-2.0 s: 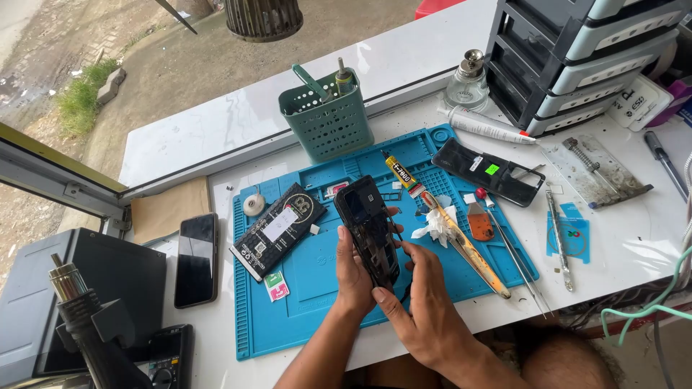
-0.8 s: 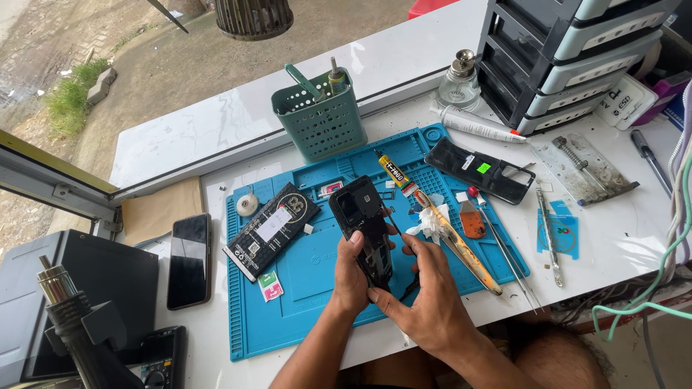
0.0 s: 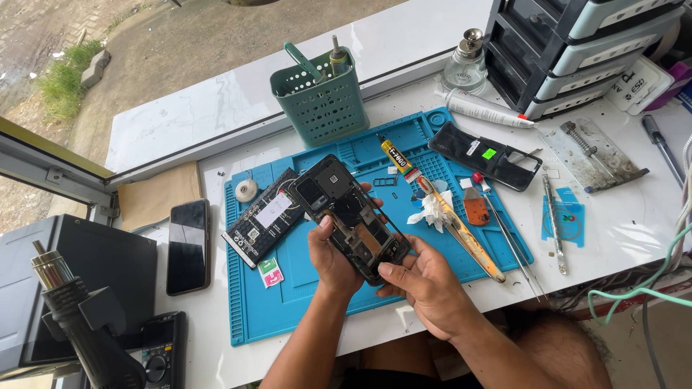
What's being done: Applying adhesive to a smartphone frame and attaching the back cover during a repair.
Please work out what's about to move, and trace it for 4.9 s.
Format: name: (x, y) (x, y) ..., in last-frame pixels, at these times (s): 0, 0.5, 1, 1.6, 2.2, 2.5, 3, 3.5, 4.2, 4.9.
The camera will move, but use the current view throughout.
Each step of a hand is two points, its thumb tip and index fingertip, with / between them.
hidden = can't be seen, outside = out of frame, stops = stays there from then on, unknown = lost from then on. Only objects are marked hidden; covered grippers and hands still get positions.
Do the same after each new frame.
opened smartphone chassis: (351, 220) (357, 217) (357, 213) (361, 213) (359, 217) (364, 220) (379, 233) (395, 246) stops
black phone mid-frame: (353, 219) (358, 216) (358, 212) (363, 212) (360, 216) (365, 219) (381, 231) (396, 245) stops
left hand: (327, 219)/(365, 188) (336, 217)/(366, 184) (315, 205)/(365, 178) (325, 199)/(369, 183) (322, 203)/(355, 195) (330, 202)/(361, 202) (351, 201)/(383, 208) (366, 208)/(406, 217) (369, 207)/(415, 214) (371, 207)/(414, 219)
right hand: (381, 266)/(384, 241) (390, 261)/(389, 231) (401, 248)/(393, 237) (398, 247)/(388, 237) (401, 248)/(389, 258) (400, 255)/(399, 270) (401, 278)/(399, 279) (429, 241)/(421, 212) (425, 247)/(428, 206) (429, 243)/(438, 197)

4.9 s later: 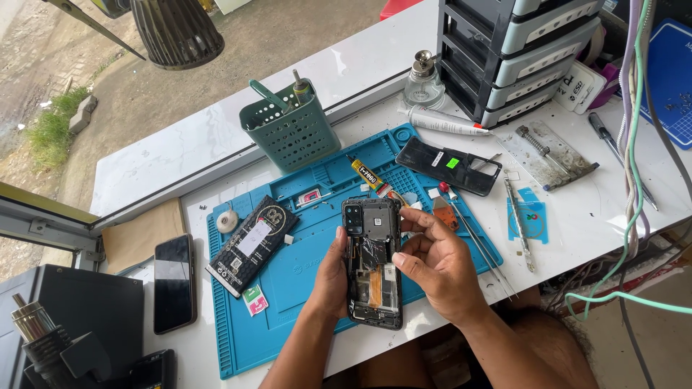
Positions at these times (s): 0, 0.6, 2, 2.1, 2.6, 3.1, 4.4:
left hand: (342, 228)/(386, 234) (337, 229)/(385, 231) (335, 228)/(377, 226) (332, 228)/(375, 226) (335, 228)/(377, 228) (335, 228)/(372, 227) (332, 226)/(378, 224)
right hand: (396, 257)/(402, 212) (399, 250)/(406, 219) (388, 261)/(395, 235) (388, 261)/(397, 235) (395, 254)/(396, 221) (394, 262)/(393, 217) (395, 247)/(396, 214)

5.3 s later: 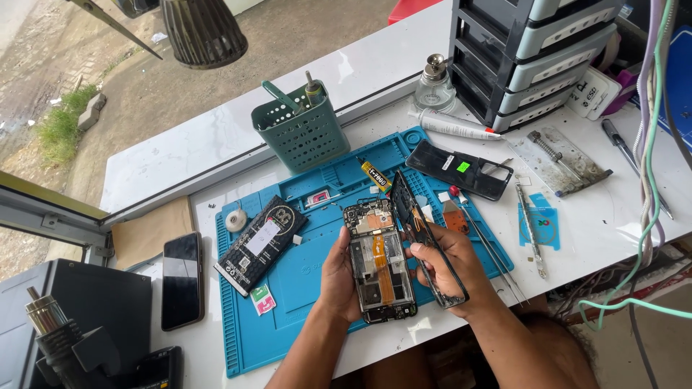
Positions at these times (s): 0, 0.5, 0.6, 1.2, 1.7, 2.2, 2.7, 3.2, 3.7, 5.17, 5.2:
opened smartphone chassis: (378, 260) (368, 263) (372, 263) (377, 262) (346, 247) (347, 243) (339, 244) (337, 244) (335, 242) (345, 239) (344, 240)
black phone mid-frame: (426, 238) (394, 255) (388, 258) (380, 259) (346, 244) (348, 242) (340, 243) (338, 243) (336, 241) (346, 238) (345, 238)
left hand: (345, 226)/(394, 226) (342, 228)/(396, 236) (341, 227)/(391, 230) (345, 228)/(391, 229) (315, 223)/(357, 213) (308, 221)/(360, 207) (301, 224)/(354, 208) (295, 224)/(347, 207) (292, 227)/(347, 209) (312, 221)/(350, 220) (312, 222)/(348, 221)
right hand: (413, 245)/(403, 236) (408, 250)/(402, 219) (407, 251)/(402, 219) (401, 254)/(400, 220) (382, 265)/(383, 248) (375, 276)/(370, 279) (379, 265)/(362, 275) (374, 266)/(357, 277) (353, 296)/(348, 289) (378, 280)/(384, 304) (377, 283)/(386, 307)

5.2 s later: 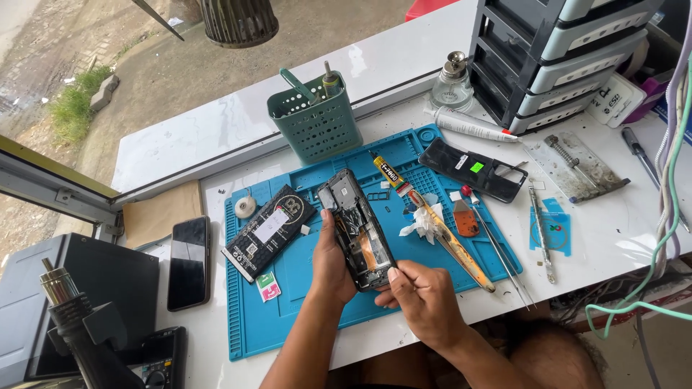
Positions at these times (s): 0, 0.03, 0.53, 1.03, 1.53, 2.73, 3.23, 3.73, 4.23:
opened smartphone chassis: (358, 230) (357, 230) (369, 242) (380, 251) (376, 255) (401, 269) (400, 269) (431, 247) (441, 235)
black phone mid-frame: (359, 229) (358, 229) (371, 241) (381, 250) (377, 254) (402, 268) (401, 268) (432, 246) (442, 234)
left hand: (326, 211)/(363, 212) (326, 211)/(361, 213) (344, 212)/(375, 220) (357, 218)/(388, 226) (355, 218)/(380, 231) (386, 235)/(404, 253) (396, 239)/(395, 260) (437, 256)/(403, 266) (446, 249)/(414, 246)
right hand: (390, 272)/(394, 297) (389, 275)/(395, 300) (389, 270)/(386, 253) (395, 262)/(413, 285) (389, 273)/(403, 289) (436, 236)/(445, 263) (446, 233)/(429, 252) (459, 226)/(438, 237) (462, 225)/(450, 219)

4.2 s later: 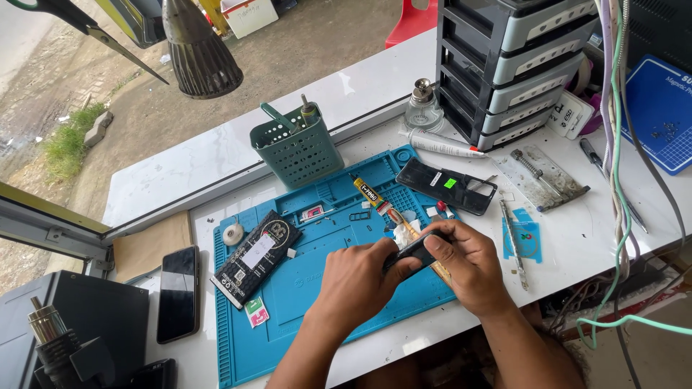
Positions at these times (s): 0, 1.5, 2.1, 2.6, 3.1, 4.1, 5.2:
opened smartphone chassis: (413, 251) (418, 255) (419, 256) (419, 263) (414, 252) (399, 248) (405, 224)
black phone mid-frame: (414, 250) (419, 255) (420, 256) (420, 263) (415, 252) (400, 248) (406, 224)
left hand: (418, 263)/(390, 263) (402, 268)/(399, 255) (400, 258)/(395, 251) (397, 265)/(393, 263) (399, 264)/(393, 242) (366, 231)/(373, 235) (383, 243)/(392, 247)
right hand: (431, 240)/(421, 235) (462, 229)/(454, 224) (463, 228)/(457, 223) (461, 231)/(454, 228) (473, 229)/(466, 222) (458, 229)/(455, 227) (460, 217)/(457, 218)

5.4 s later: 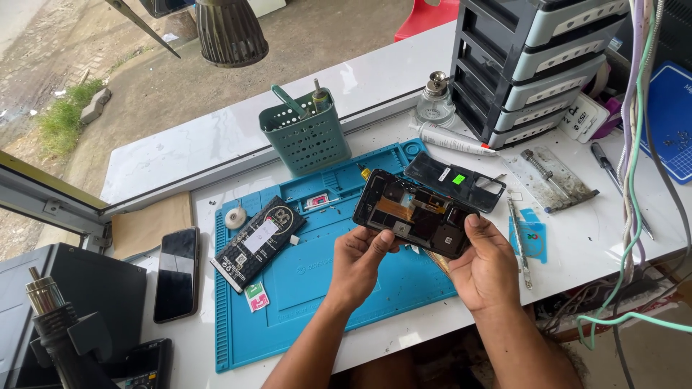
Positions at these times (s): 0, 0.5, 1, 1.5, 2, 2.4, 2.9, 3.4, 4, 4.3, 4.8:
opened smartphone chassis: (415, 214) (413, 213) (412, 211) (413, 224) (440, 212) (423, 221) (408, 225) (363, 237) (369, 245) stops
black phone mid-frame: (416, 214) (414, 213) (414, 211) (414, 224) (440, 212) (423, 221) (408, 225) (364, 236) (369, 244) stops
black back cover with green sticker: (454, 182) (454, 182) (454, 182) (454, 182) (454, 182) (454, 182) (454, 182) (454, 182) (452, 180) (462, 173) (480, 191)
left hand: (390, 230)/(398, 234) (397, 234)/(398, 230) (393, 225)/(394, 221) (385, 246)/(386, 242) (408, 248)/(419, 242) (393, 238)/(397, 212) (391, 233)/(400, 231) (355, 227)/(368, 198) (332, 216)/(397, 206) (335, 214)/(399, 205) (342, 213)/(401, 210)
right hand: (471, 211)/(469, 214) (467, 215)/(465, 215) (467, 214)/(466, 215) (470, 220)/(461, 197) (472, 245)/(448, 213) (456, 251)/(434, 224) (436, 246)/(424, 222) (384, 275)/(372, 244) (485, 210)/(486, 198) (502, 205)/(502, 191) (530, 205)/(542, 198)

